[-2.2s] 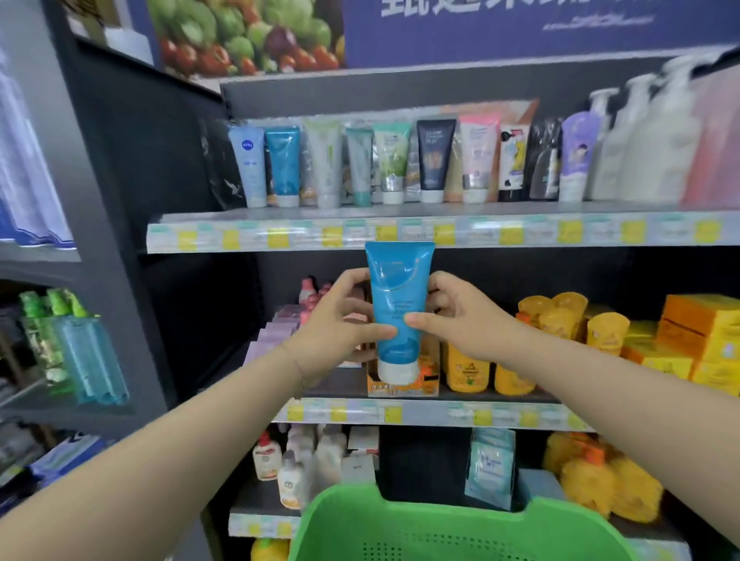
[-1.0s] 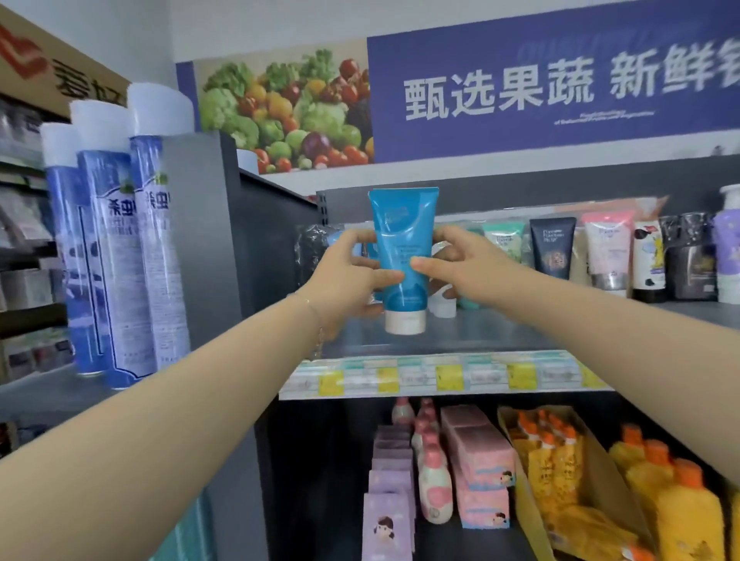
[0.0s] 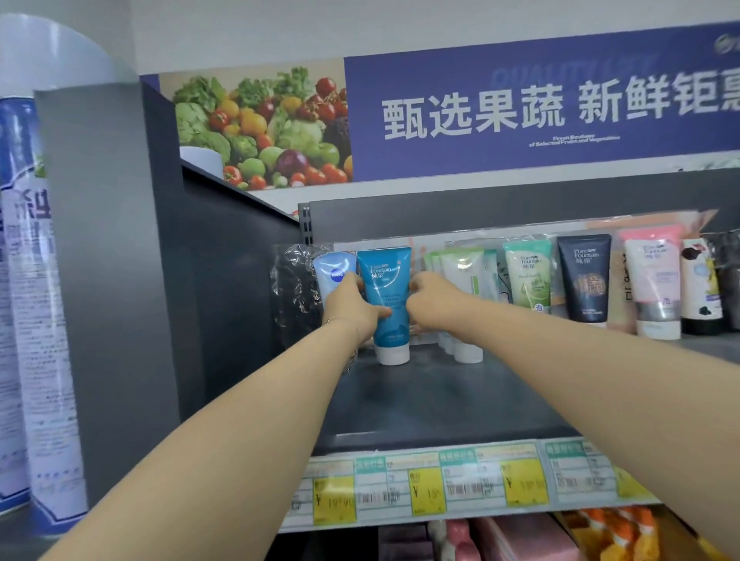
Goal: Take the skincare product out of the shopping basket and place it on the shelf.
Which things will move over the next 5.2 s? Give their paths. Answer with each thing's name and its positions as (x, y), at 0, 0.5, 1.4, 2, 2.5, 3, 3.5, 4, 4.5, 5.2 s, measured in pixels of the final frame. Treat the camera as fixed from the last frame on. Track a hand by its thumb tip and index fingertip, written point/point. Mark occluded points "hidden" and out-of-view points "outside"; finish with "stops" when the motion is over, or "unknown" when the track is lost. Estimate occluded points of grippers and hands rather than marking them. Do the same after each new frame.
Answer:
left hand: (392, 309)/(372, 289) (391, 314)/(359, 295) (615, 356)/(612, 353) outside outside outside unknown
right hand: (412, 304)/(402, 302) (396, 320)/(403, 309) (652, 354)/(616, 333) outside outside unknown

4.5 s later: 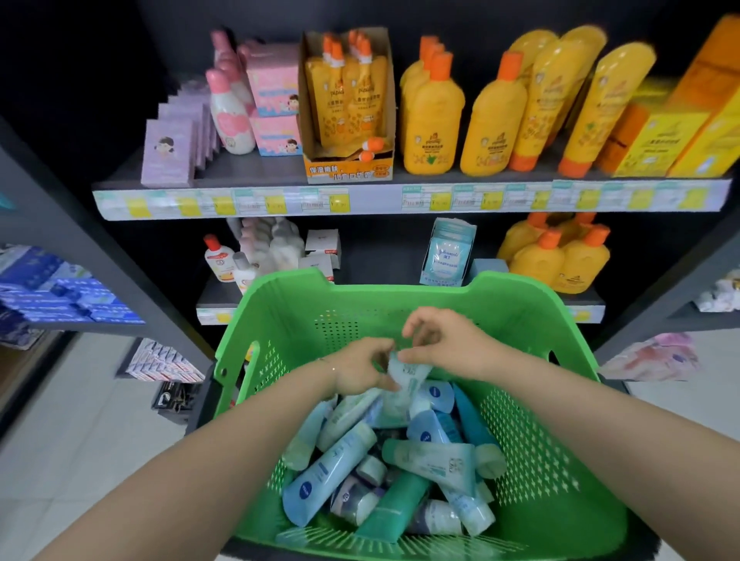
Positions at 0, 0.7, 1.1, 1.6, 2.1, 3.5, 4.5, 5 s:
pale mint tube with teal cap: (402, 387) (378, 270) (374, 114) outside outside outside outside outside
left hand: (400, 387)/(398, 368) (375, 249)/(377, 235) (369, 145)/(352, 95) outside outside outside outside outside
right hand: (397, 356)/(404, 339) (387, 278)/(384, 244) (390, 133)/(384, 79) outside outside outside outside outside

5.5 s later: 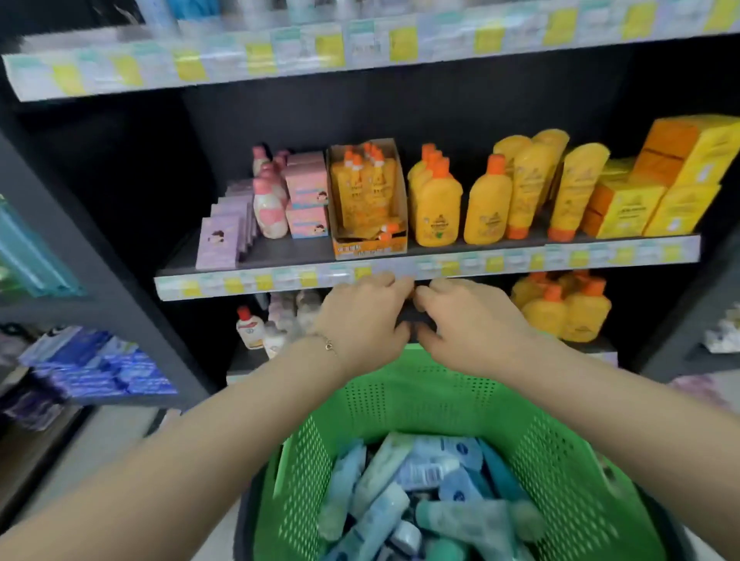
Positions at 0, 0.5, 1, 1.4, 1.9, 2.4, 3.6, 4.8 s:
pale mint tube with teal cap: (466, 520) (466, 520) (466, 520) (464, 506) (437, 397) (431, 362) (384, 131) outside
left hand: (414, 315)/(408, 291) (417, 402)/(413, 384) (417, 452)/(417, 427) (425, 444)/(431, 419) (431, 418)/(435, 376) (422, 368)/(425, 337) (379, 144)/(366, 100) outside
right hand: (410, 313)/(413, 295) (450, 410)/(452, 398) (501, 510)/(509, 490) (490, 478)/(494, 481) (470, 382)/(447, 374) (422, 320)/(420, 323) (391, 138)/(385, 103) outside

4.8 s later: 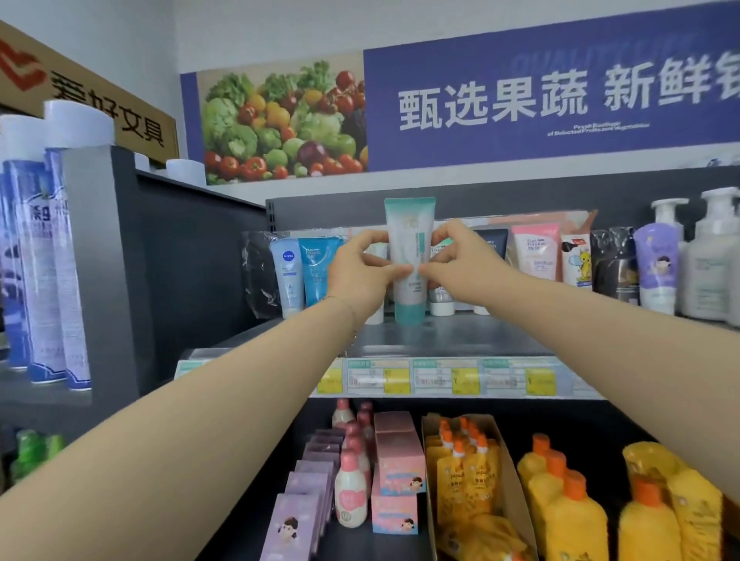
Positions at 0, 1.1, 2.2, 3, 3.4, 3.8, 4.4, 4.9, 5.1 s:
pale mint tube with teal cap: (409, 259) (409, 279) (409, 273) stops
left hand: (410, 264)/(400, 238) (407, 278)/(396, 275) (431, 307)/(427, 293) outside outside outside outside outside outside
right hand: (418, 262)/(426, 243) (419, 283)/(417, 267) (449, 303)/(448, 285) outside outside outside outside outside outside

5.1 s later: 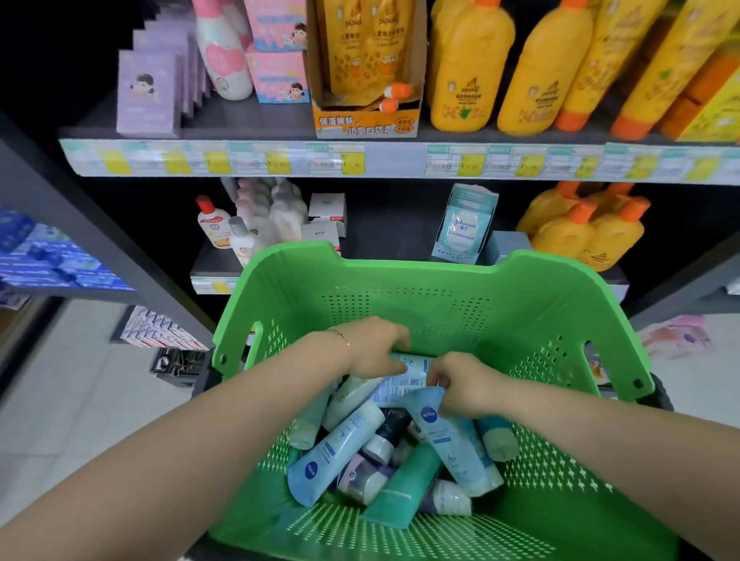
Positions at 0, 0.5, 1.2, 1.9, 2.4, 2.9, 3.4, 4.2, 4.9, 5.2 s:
light blue Nivea tube: (451, 440) (418, 317) (381, 69) outside outside outside hidden outside outside outside
left hand: (406, 365)/(407, 343) (410, 318)/(411, 285) (370, 103)/(376, 66) outside outside unknown
right hand: (439, 403)/(428, 388) (429, 285)/(436, 266) (397, 102)/(389, 42) outside outside outside unknown

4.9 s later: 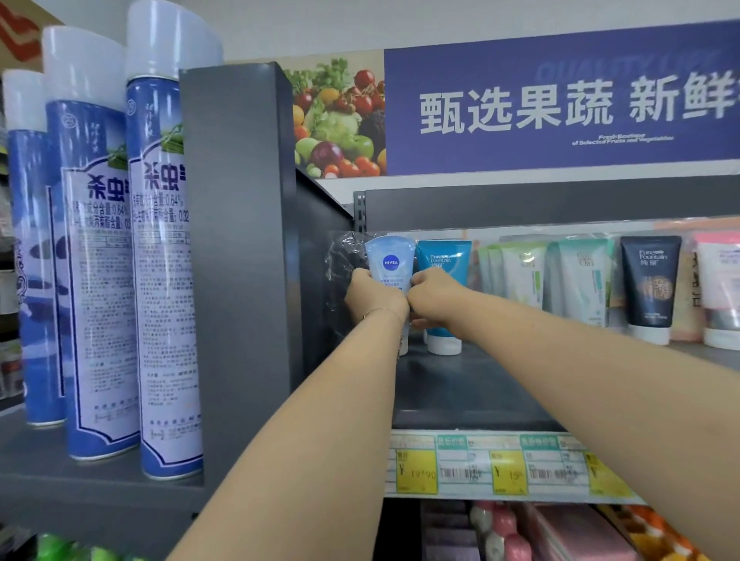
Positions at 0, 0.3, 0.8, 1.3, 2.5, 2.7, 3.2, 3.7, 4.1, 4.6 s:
left hand: (393, 283)/(377, 276) (394, 288)/(376, 279) (398, 296)/(369, 286) (435, 312)/(431, 289) outside outside outside unknown
right hand: (404, 298)/(394, 294) (407, 304)/(395, 301) (419, 305)/(406, 308) (473, 300)/(465, 296) outside outside outside unknown

